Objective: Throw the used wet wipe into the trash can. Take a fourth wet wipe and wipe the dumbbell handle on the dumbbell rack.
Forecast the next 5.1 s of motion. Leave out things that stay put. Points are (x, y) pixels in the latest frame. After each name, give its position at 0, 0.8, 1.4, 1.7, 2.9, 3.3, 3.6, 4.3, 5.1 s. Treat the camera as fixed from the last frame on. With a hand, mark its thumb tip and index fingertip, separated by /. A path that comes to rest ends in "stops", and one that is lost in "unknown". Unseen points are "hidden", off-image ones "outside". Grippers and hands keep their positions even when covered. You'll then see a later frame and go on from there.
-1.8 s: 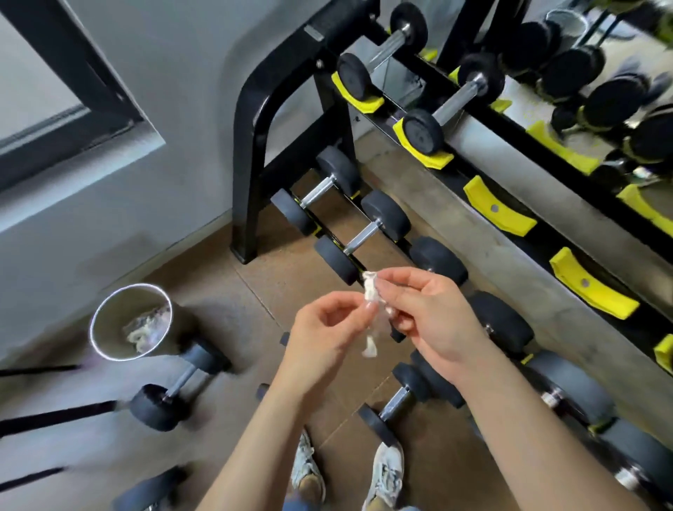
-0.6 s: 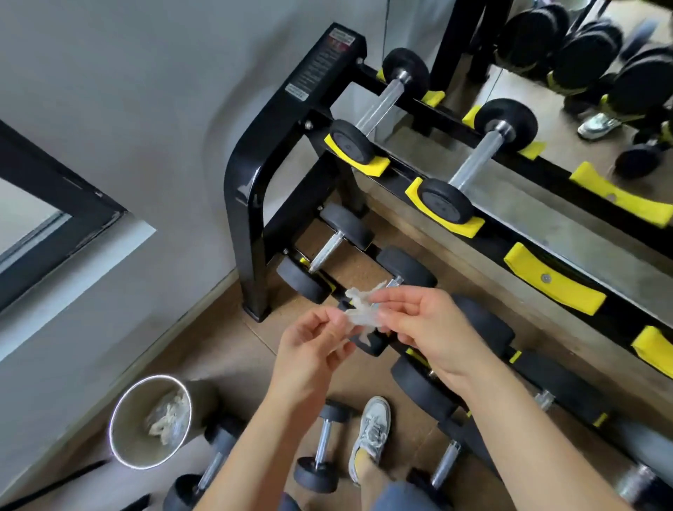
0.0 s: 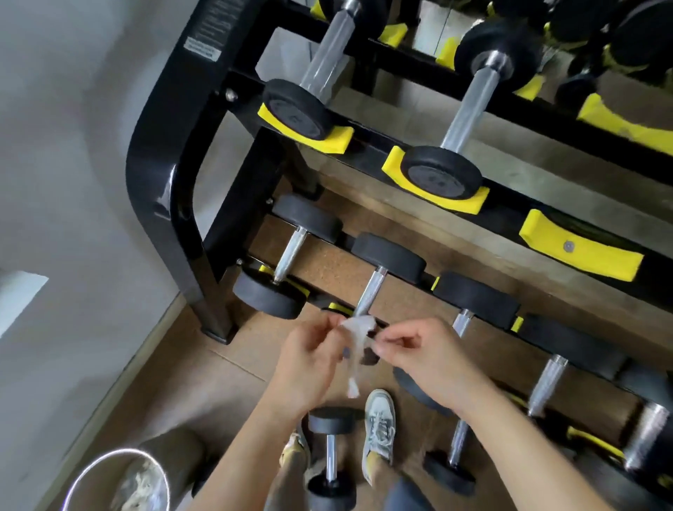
white wet wipe: (359, 337) (362, 316) (354, 321) (358, 315) (362, 318) (378, 284) (361, 312) (365, 323) (361, 322)
left hand: (349, 325)/(356, 340) (352, 307)/(358, 309) (338, 310)/(348, 316) (346, 310)/(357, 305) (357, 318)/(352, 314) (374, 276)/(375, 281) (360, 317)/(355, 315) (355, 343)/(341, 298) (363, 351)/(341, 301)
right hand: (371, 347)/(367, 343) (362, 308)/(358, 310) (352, 311)/(354, 313) (354, 304)/(355, 306) (364, 317)/(362, 315) (384, 288)/(380, 283) (362, 316)/(360, 312) (356, 317)/(357, 320) (355, 314)/(349, 313)

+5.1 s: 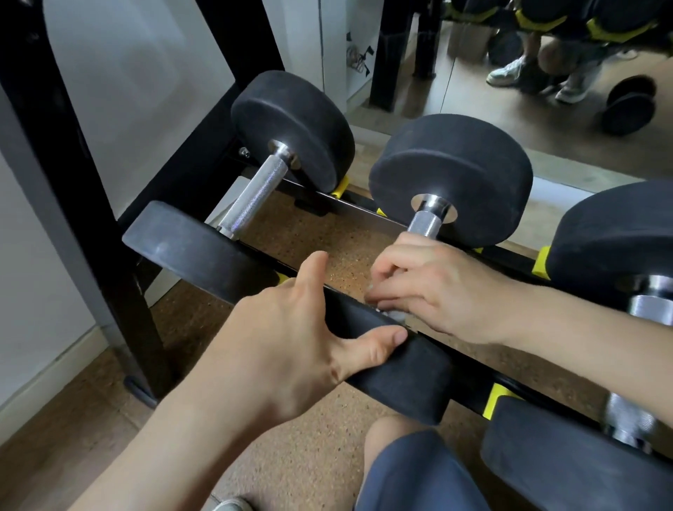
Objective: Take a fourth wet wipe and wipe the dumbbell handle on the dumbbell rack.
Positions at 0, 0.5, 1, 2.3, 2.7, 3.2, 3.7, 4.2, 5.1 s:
white wet wipe: (394, 314) (388, 310) (380, 297) (386, 269) (406, 246) (432, 210) (444, 236) hidden hidden
left hand: (412, 349)/(346, 242) (419, 337)/(359, 237) (387, 274)/(374, 259) (375, 269)/(401, 266) (407, 254)/(390, 263) (428, 194)/(414, 205) (460, 212)/(439, 214) (432, 296)/(426, 290) (419, 324)/(375, 310)
right hand: (380, 292)/(366, 297) (378, 285)/(370, 292) (394, 283)/(396, 296) (414, 256)/(407, 267) (418, 233)/(423, 253) (449, 226)/(438, 215) (447, 247)/(432, 252) (457, 256)/(436, 237) (415, 310)/(411, 315)

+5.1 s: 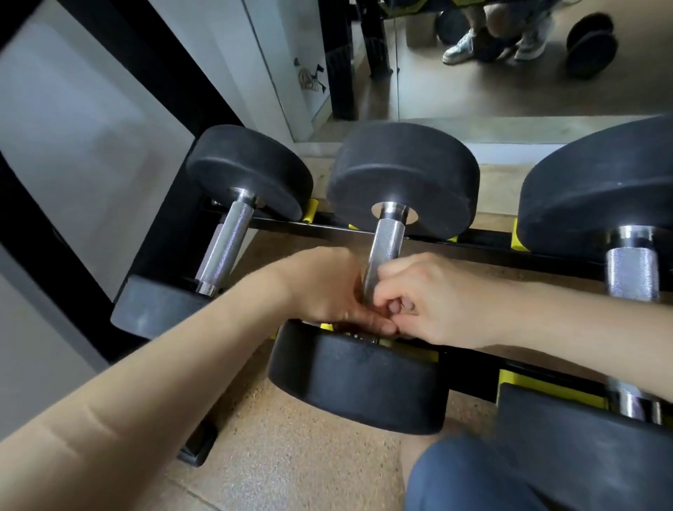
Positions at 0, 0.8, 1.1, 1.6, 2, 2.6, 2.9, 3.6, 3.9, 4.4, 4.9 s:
white wet wipe: hidden (350, 309) (365, 273) (356, 297) (350, 313) hidden hidden hidden hidden (401, 318) (391, 293)
left hand: (400, 331)/(352, 329) (363, 321)/(341, 308) (369, 299)/(360, 288) (330, 294)/(336, 295) (323, 299)/(332, 295) (372, 369)/(309, 276) (383, 380)/(313, 292) (370, 363)/(311, 269) (366, 342)/(309, 260) (341, 297)/(327, 244) (382, 314)/(384, 295)
right hand: (393, 318)/(390, 323) (388, 303)/(376, 302) (356, 296)/(354, 266) (366, 307)/(368, 318) (365, 298)/(362, 308) (354, 329)/(363, 332) (349, 313)/(359, 319) (341, 308)/(358, 317) (344, 321)/(357, 331) (397, 304)/(395, 298) (391, 286)/(395, 287)

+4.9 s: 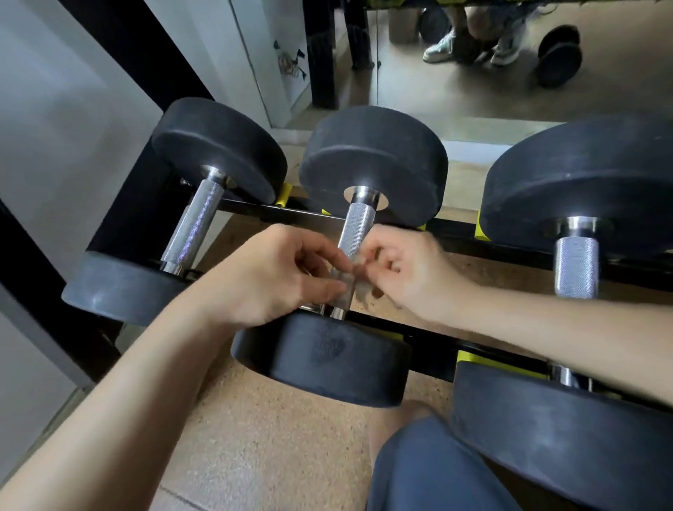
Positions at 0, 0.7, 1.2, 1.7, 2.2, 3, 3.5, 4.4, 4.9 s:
white wet wipe: (360, 276) (361, 228) (362, 195) (353, 213) (328, 304) (135, 191) (109, 210) (176, 235) (174, 228)
left hand: (349, 294)/(352, 276) (382, 230)/(372, 231) (360, 185)/(339, 211) (353, 227)/(347, 217) (315, 314)/(321, 303) (87, 196)/(77, 184) (133, 219)/(122, 198) (162, 231)/(165, 230) (172, 242)/(177, 223)
right hand: (360, 270)/(364, 270) (385, 220)/(372, 221) (381, 214)/(371, 211) (374, 227)/(361, 217) (376, 246)/(360, 245) (173, 208)/(165, 201) (107, 190)/(124, 213) (196, 220)/(186, 227) (177, 204)/(190, 218)

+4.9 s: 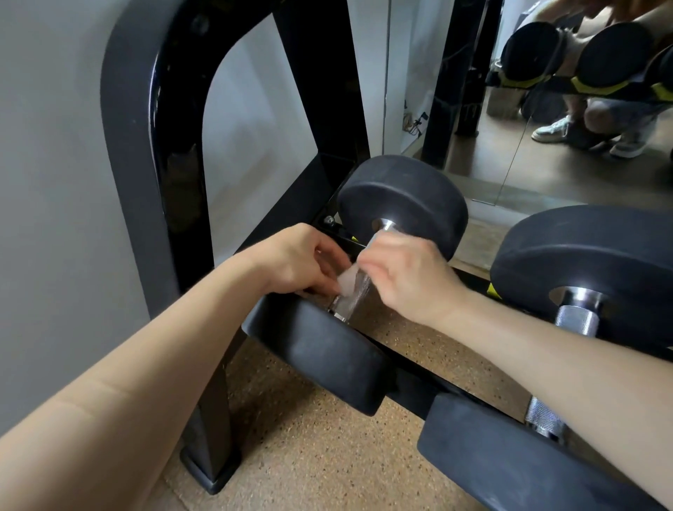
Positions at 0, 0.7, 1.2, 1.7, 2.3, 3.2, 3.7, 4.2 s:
white wet wipe: (349, 279) (346, 266) (373, 255) (383, 255) (396, 256) (386, 227) (397, 233) hidden
left hand: (342, 292)/(352, 274) (351, 271)/(348, 276) (375, 255)/(364, 252) (381, 225)/(383, 240) (390, 239)/(377, 247) (387, 230)/(390, 240) (406, 230)/(397, 235) (402, 245)/(389, 247)
right hand: (365, 258)/(364, 271) (355, 263)/(361, 281) (377, 253)/(378, 256) (385, 269)/(370, 231) (408, 271)/(390, 253) (393, 283)/(392, 220) (412, 270)/(398, 229) (418, 272)/(405, 223)

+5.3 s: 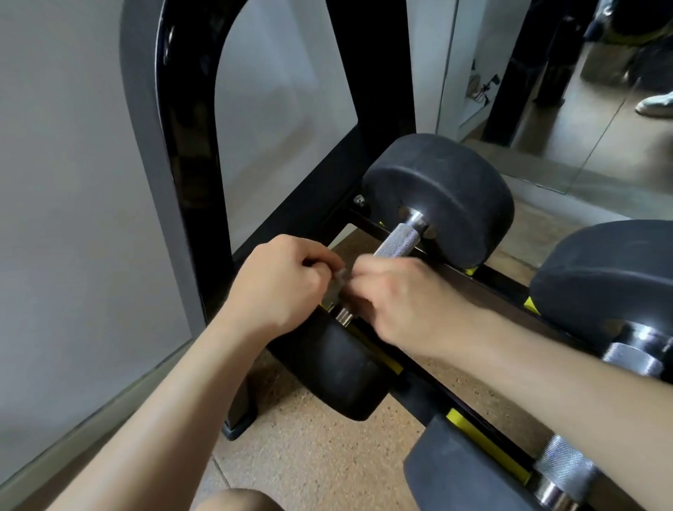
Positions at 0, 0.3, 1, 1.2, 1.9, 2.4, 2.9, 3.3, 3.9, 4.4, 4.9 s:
white wet wipe: (335, 287) (338, 282) (388, 266) (401, 254) (400, 217) (406, 222) (382, 240) (409, 219) (339, 294) (362, 302) (388, 228)
left hand: (316, 264)/(349, 264) (314, 266)/(348, 257) (382, 233)/(384, 244) (412, 223)/(406, 231) (383, 224)/(388, 240) (392, 219)/(402, 228) (379, 243)/(369, 256) (402, 213)/(382, 241) (331, 276)/(320, 287) (356, 305)/(333, 289) (346, 267)/(363, 257)
right hand: (365, 294)/(358, 302) (364, 289)/(358, 293) (389, 249)/(395, 255) (406, 242)/(415, 241) (405, 221)/(406, 235) (418, 236)/(421, 238) (401, 239)/(405, 246) (414, 237)/(419, 240) (361, 287)/(354, 291) (364, 298)/(361, 296) (408, 252)/(415, 247)

